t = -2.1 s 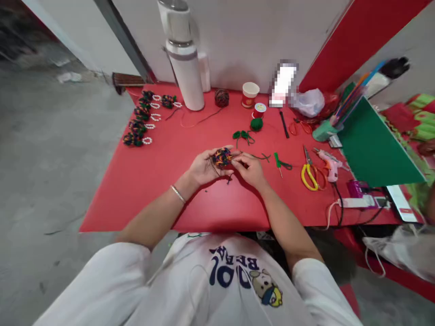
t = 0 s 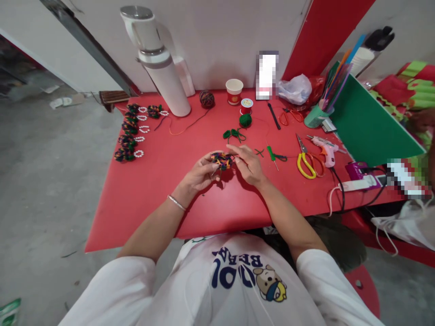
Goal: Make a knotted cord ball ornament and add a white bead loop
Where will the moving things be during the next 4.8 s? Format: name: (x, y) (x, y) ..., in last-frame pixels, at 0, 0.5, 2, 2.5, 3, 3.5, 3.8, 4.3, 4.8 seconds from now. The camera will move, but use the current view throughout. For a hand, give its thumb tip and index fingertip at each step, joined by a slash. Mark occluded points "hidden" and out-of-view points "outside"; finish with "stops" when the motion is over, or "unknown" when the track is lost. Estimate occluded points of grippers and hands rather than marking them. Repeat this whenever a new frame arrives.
multicolored knotted cord ball: (224, 161) (219, 154) (210, 152) (199, 146) (201, 146) (200, 147) (194, 145) (203, 145) (208, 149)
long metal needle: hidden hidden (217, 183) (215, 190) (212, 171) (229, 152) (224, 154) (229, 149) (216, 166)
left hand: (220, 166)/(222, 153) (222, 159)/(216, 148) (215, 158)/(211, 152) (205, 150)/(201, 148) (207, 150)/(201, 148) (206, 149)/(202, 148) (200, 146)/(196, 147) (206, 152)/(203, 147) (213, 158)/(206, 138)
right hand: (236, 158)/(224, 145) (223, 164)/(217, 163) (218, 180)/(210, 181) (215, 186)/(207, 187) (222, 173)/(218, 173) (232, 155)/(231, 158) (224, 158)/(224, 160) (227, 154)/(229, 157) (216, 169)/(218, 172)

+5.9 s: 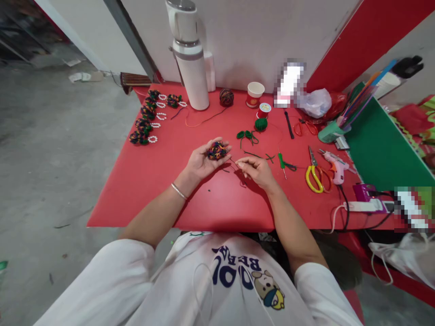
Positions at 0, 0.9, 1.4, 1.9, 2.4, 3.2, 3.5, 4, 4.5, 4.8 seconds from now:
long metal needle: (232, 162) (225, 168) (225, 167) (224, 161) (225, 161) (226, 164) stops
left hand: (213, 141)/(220, 140) (214, 143)/(218, 140) (216, 143)/(219, 141) (213, 143)/(216, 140) (214, 143)/(218, 141) (217, 144)/(220, 143) (219, 146)/(222, 144) (220, 148)/(222, 147) (219, 148)/(222, 149) (223, 153)/(221, 141)
right hand: (237, 163)/(235, 165) (228, 171)/(225, 172) (227, 172)/(226, 173) (227, 172)/(226, 172) (227, 170)/(225, 171) (225, 166)/(225, 169) (226, 166)/(225, 168) stops

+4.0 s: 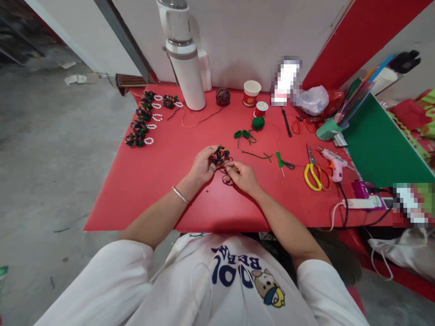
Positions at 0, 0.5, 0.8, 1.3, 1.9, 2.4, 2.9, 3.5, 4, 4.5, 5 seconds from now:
multicolored knotted cord ball: (220, 157) (220, 155) (222, 153) (223, 153) (226, 155) (229, 161) (235, 177) (236, 180) (236, 181) (228, 167) (228, 167)
long metal needle: (224, 164) (224, 163) (226, 162) (227, 162) (234, 158) (241, 155) (236, 162) (242, 154) (252, 145) (244, 153) (235, 162)
left hand: (217, 148)/(219, 147) (216, 148)/(220, 149) (220, 153)/(218, 141) (220, 152)/(222, 143) (224, 154)/(226, 145) (229, 157)/(231, 150) (240, 172)/(240, 170) (242, 171)/(242, 171) (245, 173)/(244, 176) (229, 155)/(232, 154) (233, 156)/(234, 156)
right hand: (225, 168)/(223, 167) (225, 166)/(222, 166) (226, 165)/(223, 165) (227, 164)/(224, 166) (227, 162)/(227, 165) (244, 151)/(243, 161) (234, 163)/(235, 165) (237, 158)/(241, 163) (246, 146)/(246, 153) (232, 169)/(230, 163) (234, 162)/(237, 161)

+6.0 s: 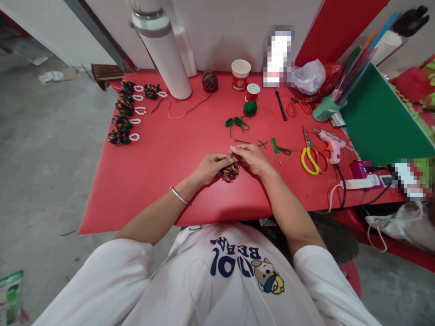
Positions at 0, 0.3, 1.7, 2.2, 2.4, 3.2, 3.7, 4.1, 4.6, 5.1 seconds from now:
multicolored knotted cord ball: (230, 171) (230, 173) (228, 156) (240, 152) (244, 151) (240, 166) (241, 167) (241, 164) (213, 157) (207, 154)
long metal needle: (228, 146) (229, 145) (270, 114) (267, 114) (263, 116) (259, 117) (255, 122) (258, 121) (239, 139) (222, 154)
left hand: (238, 160)/(236, 163) (239, 161)/(237, 165) (233, 166)/(230, 145) (226, 165)/(226, 148) (223, 160)/(225, 154) (243, 189)/(241, 190) (241, 172)/(247, 162) (247, 177)/(253, 161) (225, 165)/(222, 142) (219, 160)/(211, 136)
right hand: (228, 145)/(232, 156) (227, 152)/(230, 156) (263, 122)/(255, 125) (264, 123)/(262, 127) (260, 125)/(260, 129) (257, 127)/(258, 129) (254, 129)/(254, 132) (256, 126)/(256, 131) (246, 136)/(244, 139) (228, 155)/(225, 155)

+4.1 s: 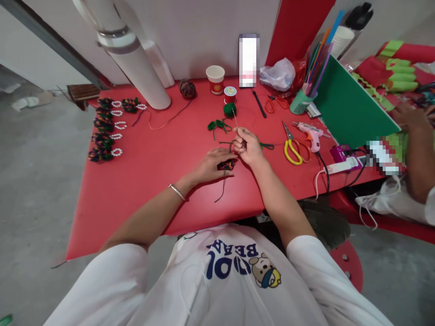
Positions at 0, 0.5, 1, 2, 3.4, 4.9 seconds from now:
multicolored knotted cord ball: (227, 164) (198, 161) (191, 159) (193, 161) (194, 157) (194, 154)
long metal needle: (236, 120) (219, 140) (206, 157) (208, 159) stops
left hand: (234, 176)/(238, 159) (211, 168)/(204, 145) (204, 163)/(192, 141) (203, 164)/(197, 143) (202, 164)/(198, 147) (190, 150)/(192, 154)
right hand: (234, 125)/(235, 130) (224, 136)/(224, 139) (211, 156)/(208, 157) (214, 158)/(211, 161) (217, 153)/(216, 158) (215, 153)/(211, 156)

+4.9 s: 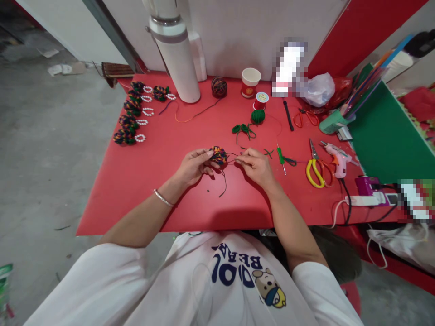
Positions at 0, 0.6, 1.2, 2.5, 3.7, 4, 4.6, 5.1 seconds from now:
multicolored knotted cord ball: (217, 157) (219, 157) (221, 156) (230, 157) (229, 149) (230, 148) (231, 149) (230, 152)
left hand: (215, 153)/(214, 156) (213, 151)/(219, 155) (214, 153)/(219, 155) (229, 160)/(228, 159) (226, 154)/(222, 153) (226, 154)/(224, 151) (224, 154)/(225, 152) (224, 159)/(225, 147)
right hand: (237, 160)/(232, 161) (236, 160)/(231, 162) (235, 161)/(231, 162) (230, 162)/(228, 155) (223, 172)/(217, 174) (222, 176)/(215, 179) (226, 169)/(213, 166) (225, 170)/(214, 170)

